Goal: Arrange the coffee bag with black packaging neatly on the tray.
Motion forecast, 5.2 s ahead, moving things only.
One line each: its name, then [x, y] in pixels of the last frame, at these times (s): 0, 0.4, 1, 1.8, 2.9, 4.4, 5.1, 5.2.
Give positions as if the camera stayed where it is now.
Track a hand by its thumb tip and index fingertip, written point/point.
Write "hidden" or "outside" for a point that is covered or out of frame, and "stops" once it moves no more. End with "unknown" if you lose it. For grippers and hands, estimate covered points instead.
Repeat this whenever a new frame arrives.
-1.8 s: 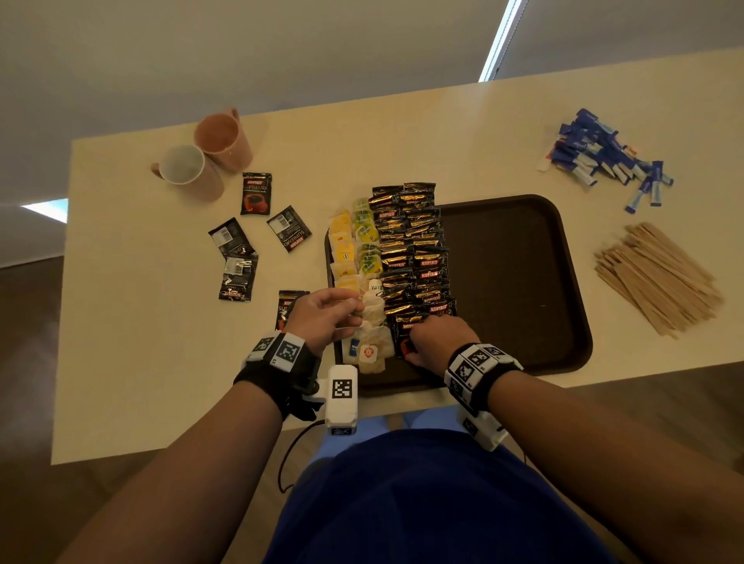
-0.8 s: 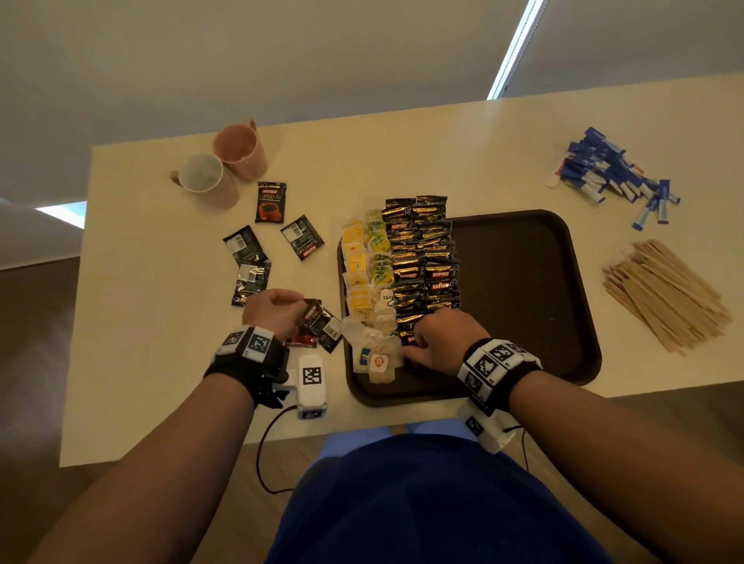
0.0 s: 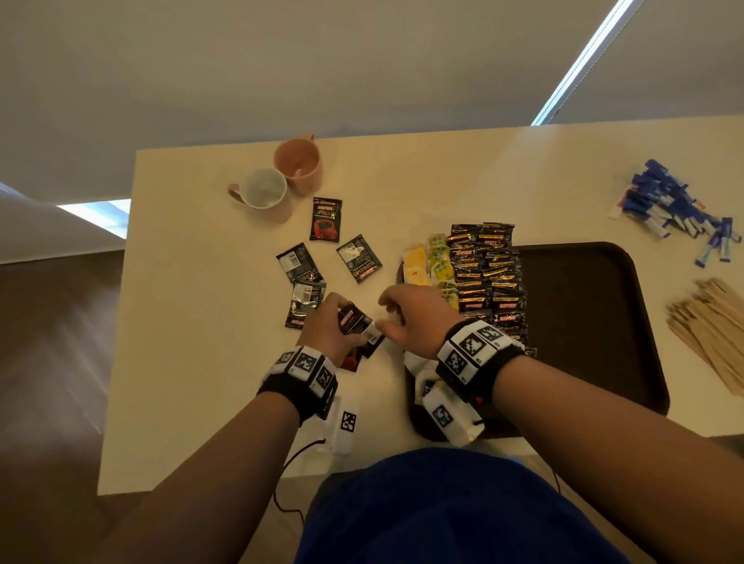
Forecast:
stack of black coffee bags: [358, 331] [338, 302] [360, 297] [361, 308] [362, 286] [303, 307] [285, 290] [291, 290]
black coffee bag: [359, 258] [359, 258] [359, 258] [359, 258] [359, 258] [352, 261] [337, 286] [329, 289]
black coffee bag: [305, 303] [305, 303] [319, 306] [358, 281] [360, 271] hidden hidden hidden
left hand: [366, 338]/[349, 310] [331, 299]/[312, 267] [317, 324]/[326, 290] [343, 298]/[340, 283] [349, 294]/[343, 272] [322, 271]/[325, 276] [291, 252]/[301, 256] [294, 248]/[316, 255]
right hand: [373, 321]/[378, 304] [348, 298]/[355, 301] [369, 289]/[375, 294] [374, 291]/[369, 281] [370, 282]/[380, 264] [364, 276]/[347, 253] [333, 266]/[330, 257] [322, 270]/[319, 264]

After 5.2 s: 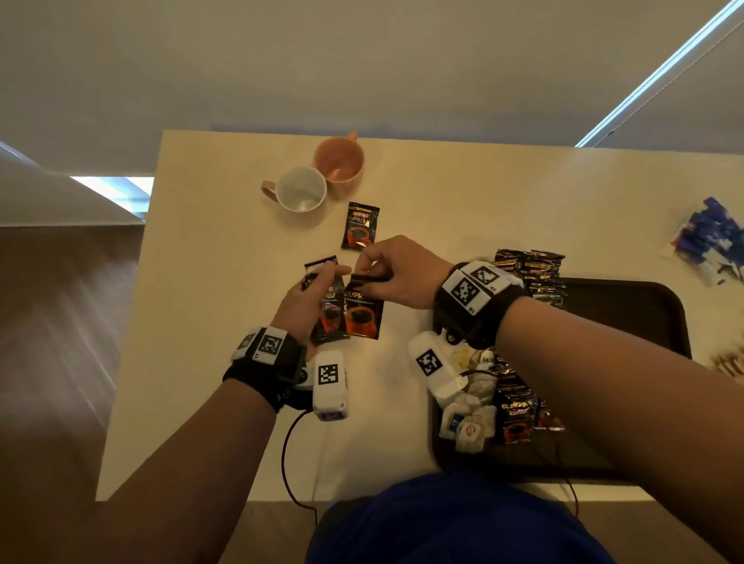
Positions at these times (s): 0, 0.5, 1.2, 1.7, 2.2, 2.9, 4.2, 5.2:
stack of black coffee bags: [327, 309] [310, 329] [294, 338] [330, 329] [320, 326] [335, 315] [544, 419] [505, 418]
black coffee bag: [360, 226] [360, 226] [360, 226] [360, 226] [359, 227] [373, 239] [610, 440] [567, 434]
black coffee bag: [322, 265] [322, 265] [330, 289] [338, 317] hidden hidden hidden hidden
left hand: [332, 262]/[353, 270] [316, 303]/[321, 283] [295, 300]/[304, 300] [321, 274]/[351, 289] [328, 290]/[328, 291] [336, 279]/[337, 270] [560, 415]/[537, 392] [519, 412]/[495, 389]
right hand: [360, 289]/[359, 283] [347, 275]/[338, 263] [342, 293]/[335, 286] [342, 303]/[343, 297] [373, 224]/[376, 221] [370, 240]/[376, 225] [597, 417]/[600, 403] [554, 414]/[563, 403]

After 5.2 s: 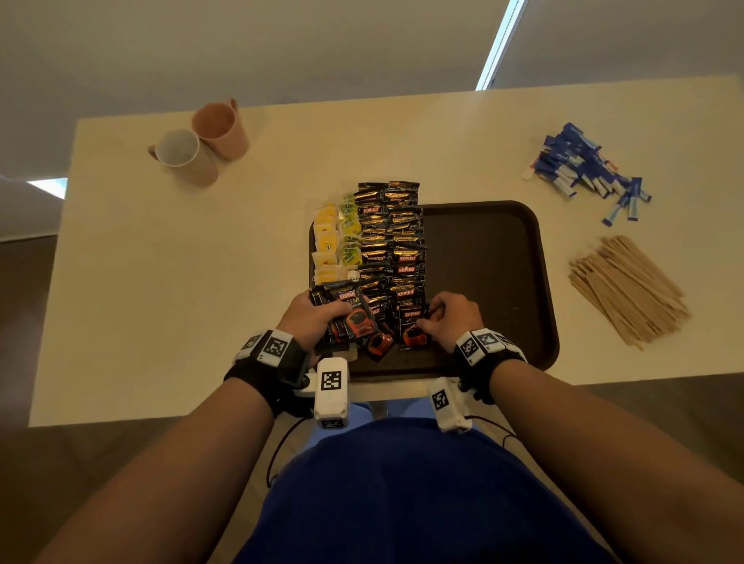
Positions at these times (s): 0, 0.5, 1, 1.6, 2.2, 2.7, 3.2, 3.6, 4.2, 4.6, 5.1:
stack of black coffee bags: [348, 314] [341, 305] [343, 308] [343, 312] [334, 323] [334, 323] [308, 315] [299, 320] [310, 317] [316, 317] [327, 313]
black coffee bag: hidden [366, 301] [405, 306] [417, 339] [417, 327] [410, 328] hidden hidden hidden hidden hidden
black coffee bag: [379, 342] [379, 342] [379, 342] [379, 342] [379, 342] [379, 342] [363, 342] [361, 341] [370, 338] [372, 334] [377, 347]
left hand: [353, 304]/[344, 294] [361, 295]/[349, 277] [350, 302]/[351, 286] [346, 304]/[344, 293] [340, 316]/[338, 307] [340, 315]/[337, 308] [314, 309]/[311, 301] [306, 314]/[305, 308] [316, 308]/[309, 302] [322, 310]/[316, 303] [348, 308]/[341, 296]
right hand: [418, 320]/[427, 311] [388, 278]/[390, 277] [414, 305]/[419, 300] [424, 339]/[432, 336] [420, 329]/[436, 317] [421, 329]/[430, 320] [358, 335]/[346, 318] [356, 334]/[351, 321] [368, 324]/[368, 307] [371, 315]/[373, 297] [363, 289]/[365, 296]

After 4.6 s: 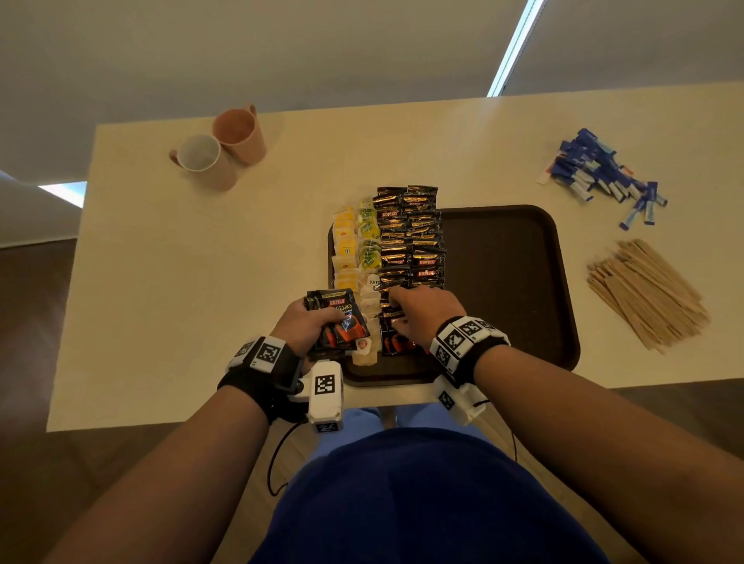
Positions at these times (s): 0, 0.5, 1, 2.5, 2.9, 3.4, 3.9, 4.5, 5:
stack of black coffee bags: [338, 321] [351, 317] [360, 319] [367, 327] [367, 330] [366, 333] [380, 327] [399, 349] [405, 348]
black coffee bag: hidden [374, 312] [426, 337] hidden hidden hidden hidden hidden hidden
black coffee bag: hidden hidden hidden [421, 327] [436, 342] [433, 340] hidden hidden hidden
black coffee bag: [395, 337] [405, 350] [405, 350] [405, 350] [405, 350] [405, 350] [405, 350] hidden hidden
left hand: [345, 313]/[338, 307] [373, 311]/[364, 299] [372, 317]/[366, 302] [370, 327]/[373, 307] [373, 331]/[369, 310] [373, 336]/[369, 315] [398, 328]/[394, 305] [397, 351]/[398, 332] [402, 345]/[393, 333]
right hand: [392, 319]/[393, 301] [387, 292]/[388, 300] [436, 335]/[439, 331] [432, 325]/[436, 325] [443, 344]/[447, 345] [441, 337]/[448, 336] [407, 330]/[410, 326] [448, 355]/[452, 354] [440, 356]/[457, 353]

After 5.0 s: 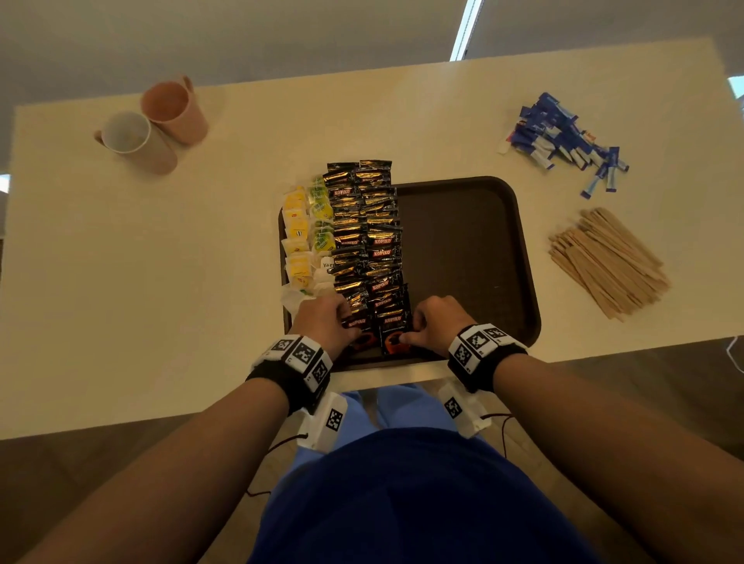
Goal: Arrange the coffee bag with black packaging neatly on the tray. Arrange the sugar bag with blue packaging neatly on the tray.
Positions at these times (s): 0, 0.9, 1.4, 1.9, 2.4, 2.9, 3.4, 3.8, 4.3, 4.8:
left hand: [359, 329]/[348, 317] [350, 319]/[351, 307] [341, 307]/[343, 298] [333, 278]/[338, 263] [337, 266]/[339, 243] [353, 234]/[352, 212] [344, 193]/[343, 170] [364, 216]/[374, 210] [420, 211]/[431, 209] [484, 174]/[496, 168]
right hand: [399, 338]/[417, 333] [398, 330]/[409, 308] [405, 318]/[410, 312] [409, 280]/[409, 253] [406, 263]/[411, 230] [396, 235]/[404, 207] [398, 215]/[395, 188] [407, 214]/[402, 208] [454, 224]/[450, 223] [525, 150]/[549, 110]

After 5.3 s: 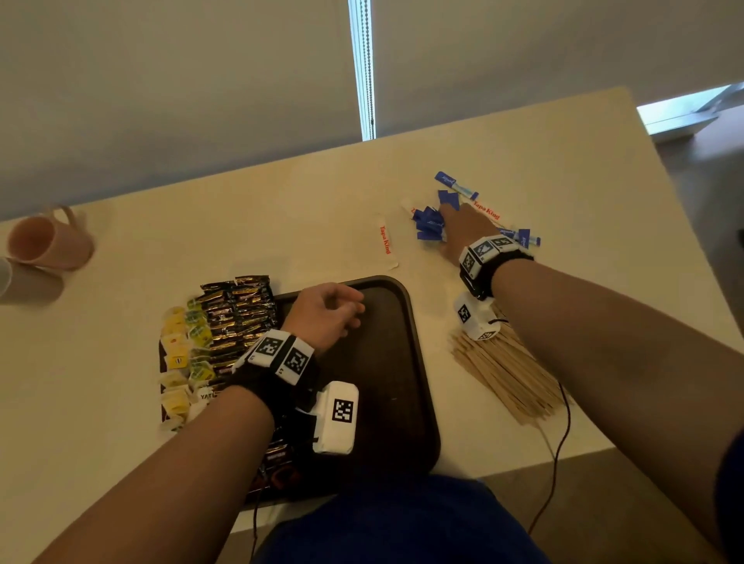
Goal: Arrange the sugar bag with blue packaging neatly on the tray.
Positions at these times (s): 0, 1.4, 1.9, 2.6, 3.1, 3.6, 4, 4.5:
bunch of blue sugar sticks: [442, 221] [238, 316] [266, 318] [246, 312] [255, 313] [255, 313] [233, 318] [206, 324]
small bunch of blue sugar sticks: hidden hidden hidden [331, 310] [308, 302] [302, 303] [308, 326] [351, 326]
left hand: [352, 303]/[362, 299] [248, 298]/[262, 279] [286, 300]/[290, 301] [264, 287]/[256, 304] [299, 311]/[292, 304] [294, 310]/[288, 316] [272, 305]/[269, 312] [243, 306]/[239, 312]
right hand: [443, 242]/[444, 214] [236, 362]/[250, 295] [259, 361]/[273, 296] [299, 308]/[295, 290] [280, 348]/[302, 245] [268, 351]/[281, 265] [290, 314]/[291, 322] [341, 317]/[339, 322]

